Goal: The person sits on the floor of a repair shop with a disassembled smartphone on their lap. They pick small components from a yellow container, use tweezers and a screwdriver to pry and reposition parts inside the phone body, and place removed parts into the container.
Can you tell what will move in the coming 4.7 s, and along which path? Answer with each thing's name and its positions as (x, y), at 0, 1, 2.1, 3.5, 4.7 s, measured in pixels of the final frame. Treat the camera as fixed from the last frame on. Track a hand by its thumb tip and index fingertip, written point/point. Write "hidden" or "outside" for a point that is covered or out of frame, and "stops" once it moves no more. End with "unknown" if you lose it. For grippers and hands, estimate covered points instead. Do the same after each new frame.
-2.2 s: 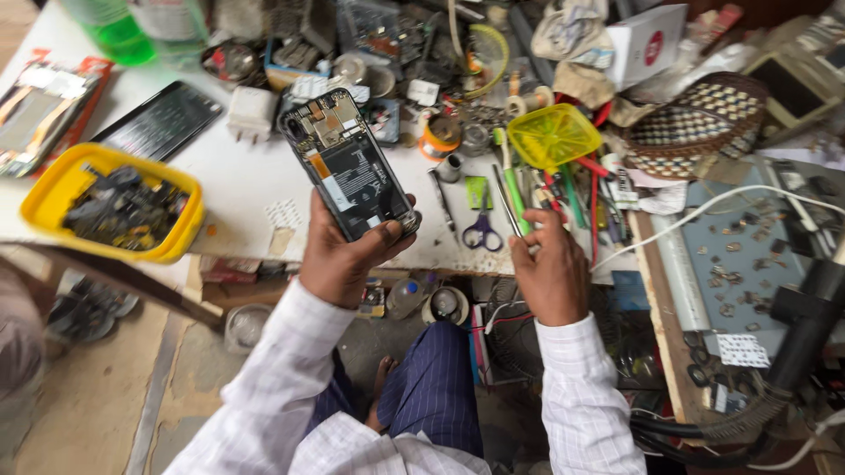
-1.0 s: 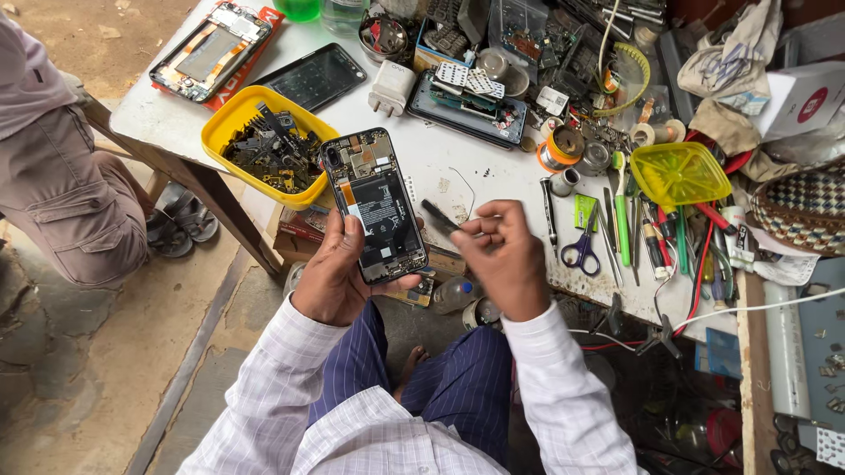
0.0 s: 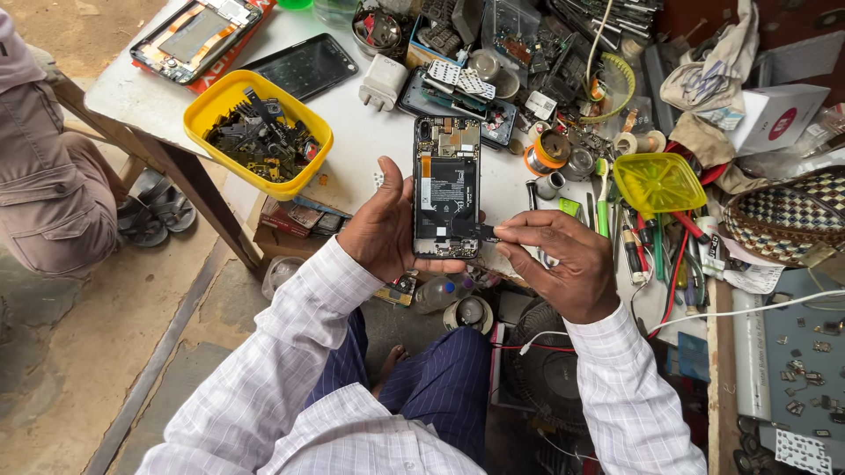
opened smartphone with exposed battery: (446, 186) (448, 186) (446, 184) (393, 130) (417, 137)
small black phone speaker cover: (475, 231) (446, 245) (460, 245) hidden hidden
left hand: (381, 159)/(456, 174) (379, 157)/(459, 177) (445, 248)/(443, 178) (418, 194)/(394, 141) (432, 193)/(412, 132)
right hand: (502, 247)/(503, 228) (479, 260)/(466, 241) (499, 237)/(494, 225) (476, 183)/(473, 177) (487, 185)/(493, 180)

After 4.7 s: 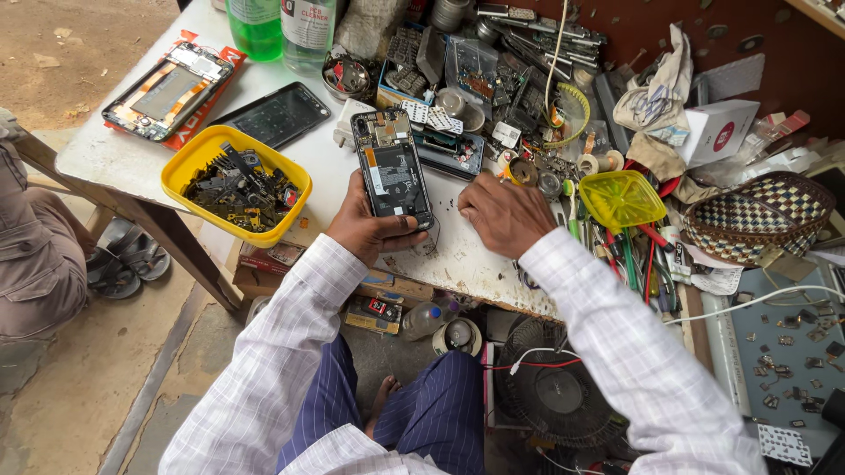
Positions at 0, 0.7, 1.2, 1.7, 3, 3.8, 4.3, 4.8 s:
opened smartphone with exposed battery: (392, 172) (396, 170) (391, 165) (392, 166) (397, 175) (399, 177) (386, 185) (370, 186)
slim black precision screwdriver: (512, 233) (512, 233) (512, 233) (512, 233) (512, 233) (512, 233) (512, 233) (524, 247)
left hand: (411, 225)/(386, 167) (418, 223)/(390, 167) (425, 218)/(391, 154) (421, 221)/(395, 163) (425, 224)/(377, 151) (427, 225)/(377, 152) (412, 241)/(374, 168) (401, 243)/(360, 172)
right hand: (463, 212)/(468, 207) (445, 209)/(449, 207) (440, 211)/(442, 207) (441, 216)/(442, 211) (443, 219)/(438, 211) (456, 198)/(452, 194) (588, 253)/(592, 240) (514, 249)/(528, 230)

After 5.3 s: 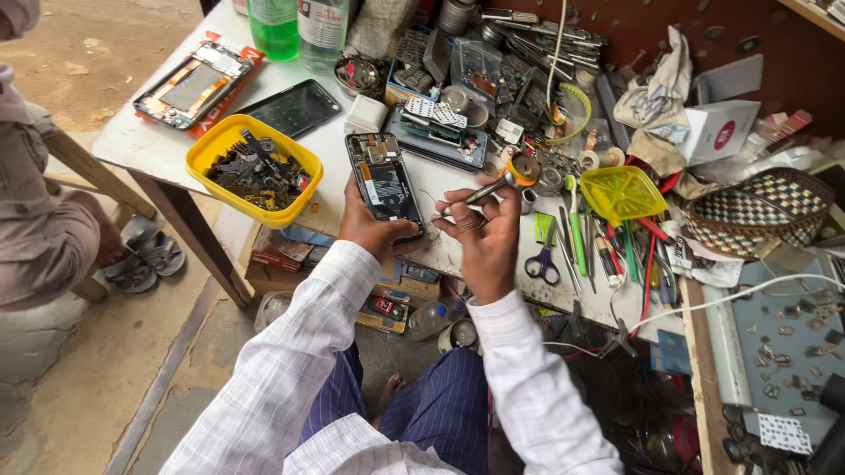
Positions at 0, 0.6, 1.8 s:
slim black precision screwdriver: (475, 195) (467, 206) (443, 202)
right hand: (462, 205)/(487, 178) (449, 210)/(498, 175) (422, 208)/(464, 161)

